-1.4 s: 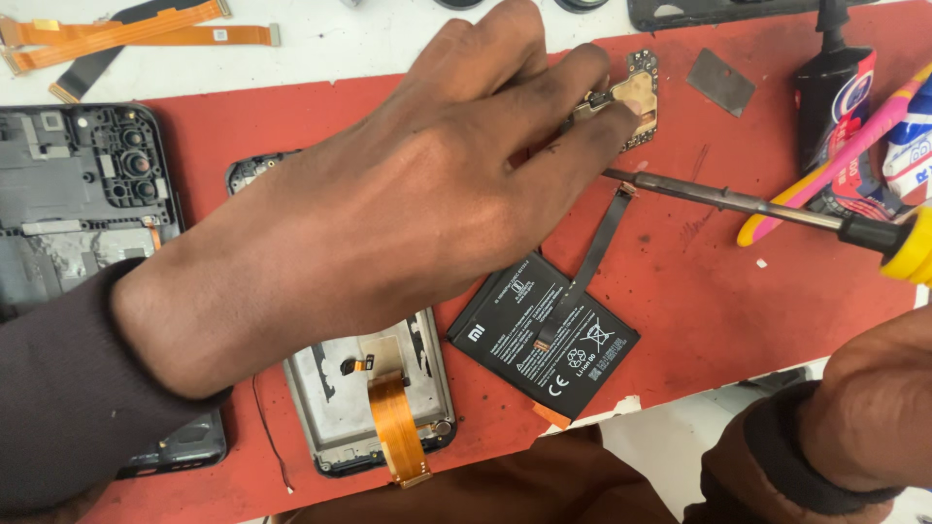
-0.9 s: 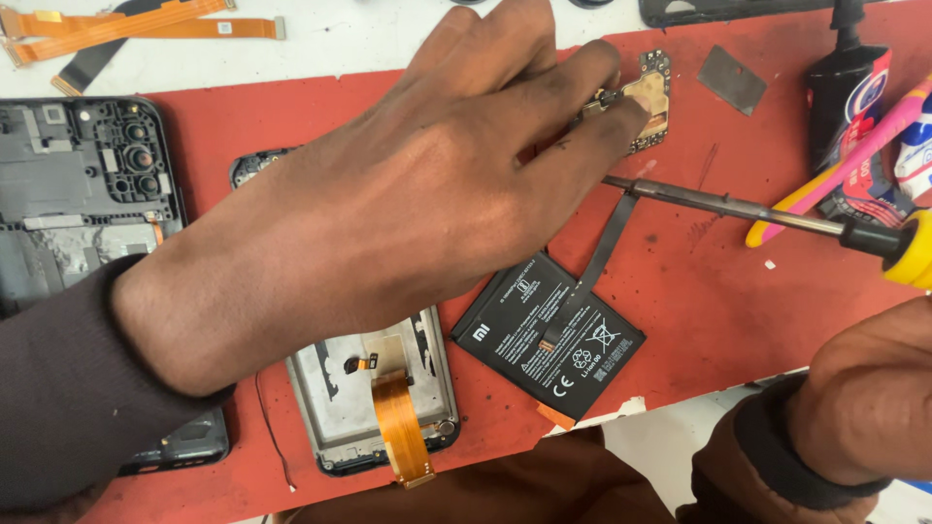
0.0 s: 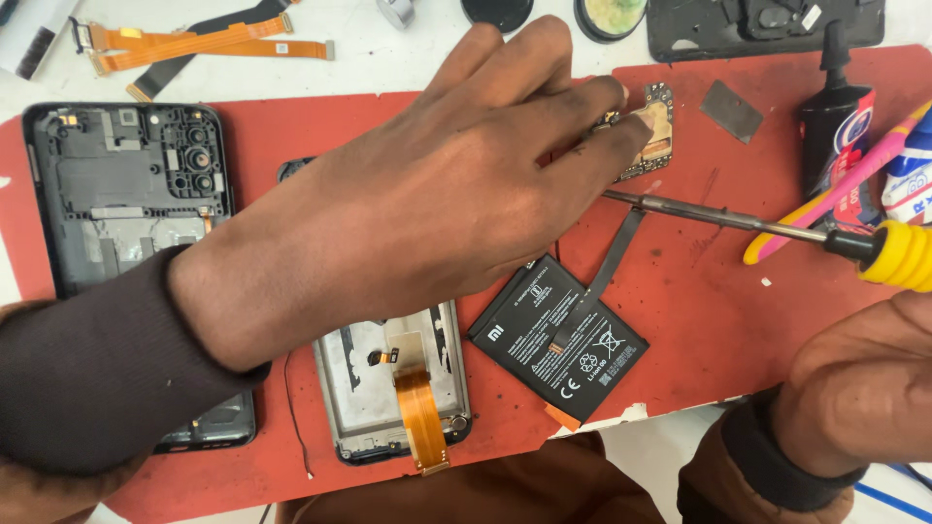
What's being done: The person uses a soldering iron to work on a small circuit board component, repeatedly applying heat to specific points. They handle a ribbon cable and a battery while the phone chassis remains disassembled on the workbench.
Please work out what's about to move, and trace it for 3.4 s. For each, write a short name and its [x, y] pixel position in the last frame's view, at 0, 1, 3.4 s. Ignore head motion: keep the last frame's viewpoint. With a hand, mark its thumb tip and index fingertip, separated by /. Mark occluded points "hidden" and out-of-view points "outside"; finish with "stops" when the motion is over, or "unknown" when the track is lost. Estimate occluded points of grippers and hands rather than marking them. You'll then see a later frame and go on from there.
yellow-handled soldering iron: [813, 236] [862, 203] hidden
small phone circuit board: [644, 125] [655, 176] [683, 250]
left hand: [558, 191]/[642, 105] [583, 233]/[644, 146] [654, 442]/[662, 485]
right hand: [913, 365]/[924, 388] outside unknown

